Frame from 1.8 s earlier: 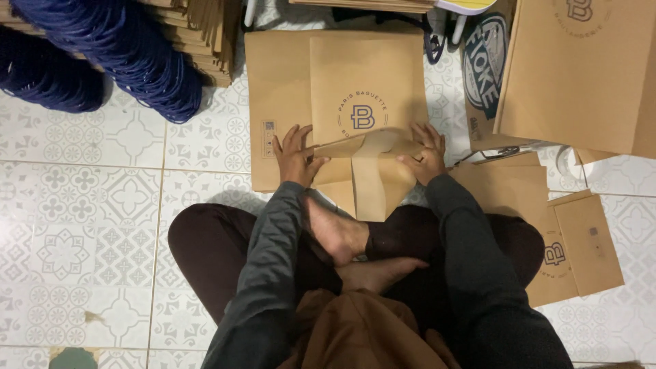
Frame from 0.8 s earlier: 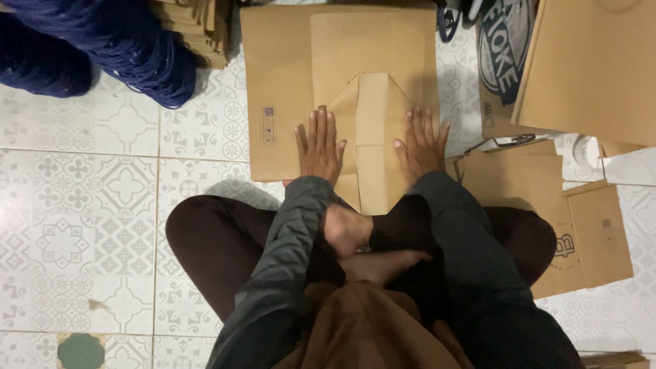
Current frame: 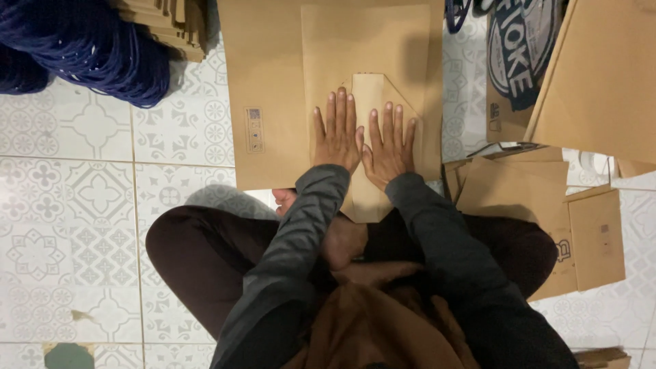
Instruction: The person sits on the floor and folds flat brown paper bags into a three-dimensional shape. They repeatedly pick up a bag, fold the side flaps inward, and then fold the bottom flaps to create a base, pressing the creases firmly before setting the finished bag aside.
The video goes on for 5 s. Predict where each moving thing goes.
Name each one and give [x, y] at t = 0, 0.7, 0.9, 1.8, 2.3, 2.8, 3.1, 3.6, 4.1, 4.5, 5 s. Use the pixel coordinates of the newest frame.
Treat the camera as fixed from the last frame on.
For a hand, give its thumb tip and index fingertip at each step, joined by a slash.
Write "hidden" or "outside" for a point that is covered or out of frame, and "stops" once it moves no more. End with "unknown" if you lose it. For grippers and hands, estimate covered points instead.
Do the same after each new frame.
brown paper bag with folded base: [365, 107] [378, 96] [377, 99] [387, 119] [395, 104] [387, 93] [388, 91] [387, 91] [387, 94] [384, 101] [387, 103]
small brown cardboard insert: [512, 190] [512, 190] [514, 166] [488, 167] [403, 144] [388, 138] [386, 137] [386, 138] [392, 140] stops
left hand: [362, 127]/[350, 97] [376, 158]/[353, 119] [361, 156]/[345, 112] [353, 162]/[333, 121] [358, 160]/[333, 117] [362, 155]/[338, 114] [358, 151]/[336, 111] [362, 153]/[340, 114] [374, 161]/[353, 132] [371, 162]/[362, 131] [378, 166]/[364, 131]
right hand: [365, 147]/[373, 112] [425, 144]/[426, 113] [507, 172]/[515, 153] [509, 149]/[506, 142] [416, 125]/[417, 112] [380, 109]/[378, 103] [382, 107]/[381, 104] [380, 111]/[379, 107] [414, 116]/[416, 100] [428, 154]/[443, 132] [430, 154]/[448, 131]

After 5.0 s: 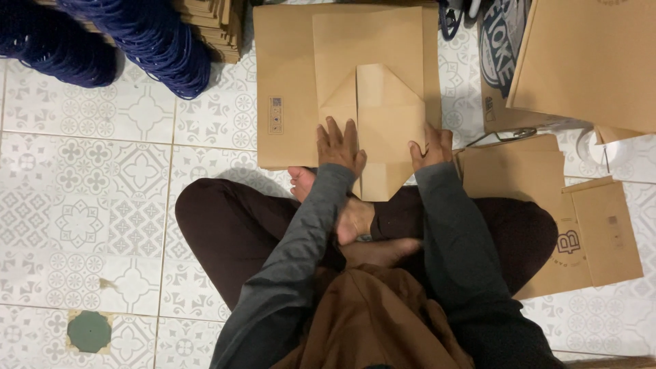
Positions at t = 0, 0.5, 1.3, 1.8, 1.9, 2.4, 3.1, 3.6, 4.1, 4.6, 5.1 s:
brown paper bag with folded base: [369, 97] [370, 97] [370, 94] [365, 94] [366, 94] [366, 93] [359, 92] [358, 90] [357, 91] [357, 97] [359, 98]
small brown cardboard insert: [379, 134] [380, 133] [381, 132] [380, 131] [381, 131] [377, 129] [372, 131] [370, 127] [369, 127] [362, 142] [362, 142]
left hand: [363, 153]/[350, 121] [361, 150]/[349, 122] [369, 154]/[361, 129] [367, 151]/[377, 129] [375, 154]/[376, 128] [384, 161]/[393, 120] [384, 162]/[404, 136] [390, 155]/[410, 138] [401, 154]/[409, 149] [346, 124]/[351, 106] [343, 139]/[334, 115]
right hand: [410, 144]/[425, 122] [413, 140]/[429, 122] [389, 135]/[390, 132] [426, 138]/[438, 107] [425, 138]/[437, 109] [424, 137]/[427, 113] [423, 138]/[425, 115] [423, 139]/[423, 115] [421, 142]/[421, 117] [391, 136]/[397, 119] [385, 133]/[387, 114]

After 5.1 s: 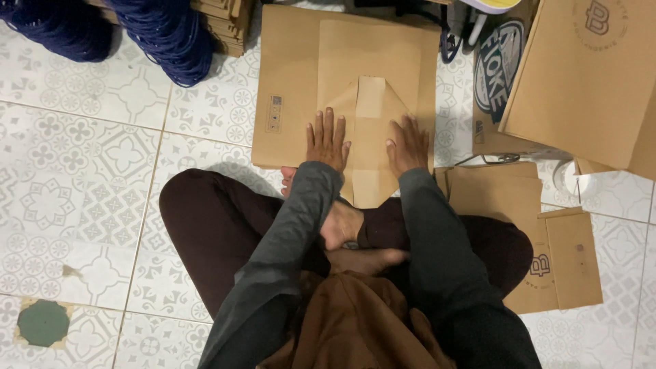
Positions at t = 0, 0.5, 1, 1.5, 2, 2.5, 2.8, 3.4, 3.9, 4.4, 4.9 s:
brown paper bag with folded base: [368, 105] [371, 116] [372, 114] [374, 116] [376, 114] [380, 110] [381, 112] [379, 113] [380, 112] [382, 113] [380, 105]
left hand: [349, 142]/[342, 118] [328, 119]/[328, 111] [329, 153]/[346, 128] [329, 155]/[348, 128] [351, 161]/[365, 142] [354, 182]/[370, 155] [358, 187]/[370, 153] [354, 177]/[373, 156] [355, 176]/[373, 155] [359, 180]/[362, 161] [358, 157]/[361, 138]
right hand: [388, 141]/[392, 123] [402, 129]/[402, 113] [396, 137]/[391, 125] [389, 134]/[391, 118] [387, 167]/[381, 145] [398, 179]/[395, 161] [397, 193]/[392, 167] [383, 168]/[384, 150] [386, 165]/[385, 150] [401, 200]/[401, 170] [402, 163]/[410, 149]

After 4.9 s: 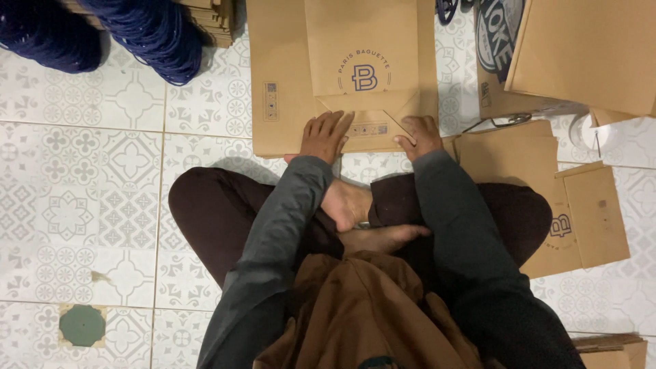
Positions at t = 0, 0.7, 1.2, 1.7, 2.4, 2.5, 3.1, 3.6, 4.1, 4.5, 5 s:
brown paper bag with folded base: [365, 78] [366, 83] [366, 81] [364, 87] [371, 64] [366, 71] outside outside outside outside outside
flat brown paper bag with logo: [290, 72] [290, 72] [290, 72] [290, 72] [290, 72] [290, 72] [290, 72] [290, 72] [290, 72] [290, 72] [353, 73]
left hand: [348, 136]/[350, 116] [352, 146]/[357, 121] [329, 145]/[349, 132] [339, 153]/[348, 130] [341, 133]/[321, 105] [342, 134]/[319, 106] [356, 100]/[335, 73] outside outside outside [282, 103]/[258, 84]
right hand: [396, 137]/[402, 121] [370, 145]/[383, 114] [405, 150]/[399, 126] [344, 154]/[349, 126] [396, 115]/[431, 93] [393, 120]/[429, 96] [434, 110]/[467, 82] outside outside outside [423, 113]/[441, 94]

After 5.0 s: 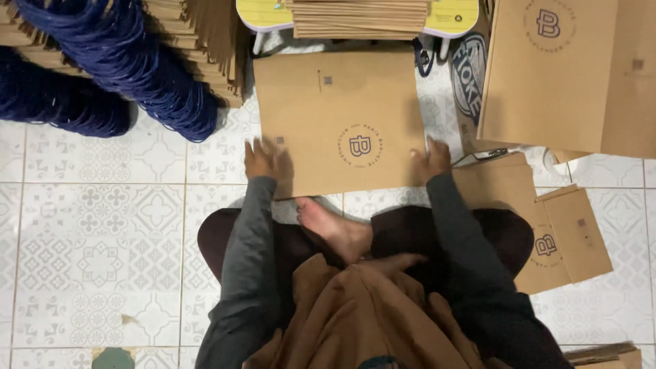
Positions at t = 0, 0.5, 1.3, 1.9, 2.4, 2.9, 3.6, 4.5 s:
flat brown paper bag with logo: [343, 123] [339, 113] [383, 68] [326, 131] [326, 132] [324, 121] [317, 87] [337, 85]
left hand: [280, 151]/[256, 135] [281, 155]/[257, 144] [275, 147]/[235, 132] [268, 154]/[241, 142] [253, 154]/[249, 153] [254, 151]/[249, 153] [229, 103]/[221, 101] [259, 137]/[256, 139]
right hand: [412, 152]/[427, 133] [385, 176]/[385, 152] [430, 124]/[441, 110] [406, 152]/[426, 132] [391, 126]/[412, 109] [409, 117]/[422, 106] [444, 63]/[449, 63] [426, 125]/[433, 132]

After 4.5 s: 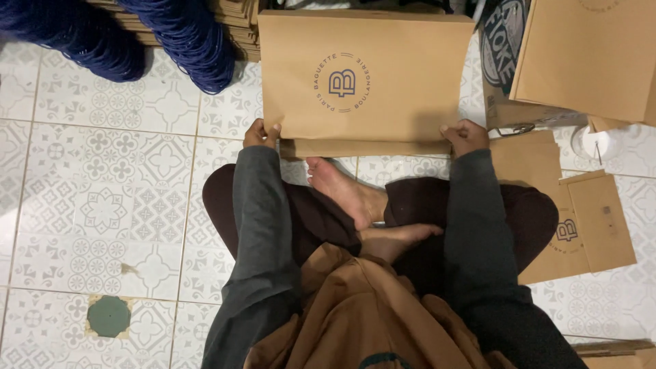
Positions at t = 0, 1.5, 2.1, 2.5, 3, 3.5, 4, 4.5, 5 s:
flat brown paper bag with logo: [364, 77] [362, 86] [363, 82] [361, 78] [362, 100] [357, 94] [358, 89] [357, 90] [359, 84]
left hand: [278, 124]/[275, 127] [318, 134]/[305, 113] [282, 132]/[279, 138] [280, 133]/[278, 139] [357, 140]/[350, 118] [362, 148]/[351, 122] [362, 142]/[348, 114] [363, 142]/[349, 112] [357, 142]/[348, 116]
right hand: [447, 126]/[453, 133] [377, 139]/[378, 116] [441, 136]/[445, 120] [353, 148]/[348, 124] [357, 159]/[354, 152] [335, 73]/[344, 53] [336, 78]/[338, 55] [338, 61]/[347, 40] [306, 37]/[320, 18]

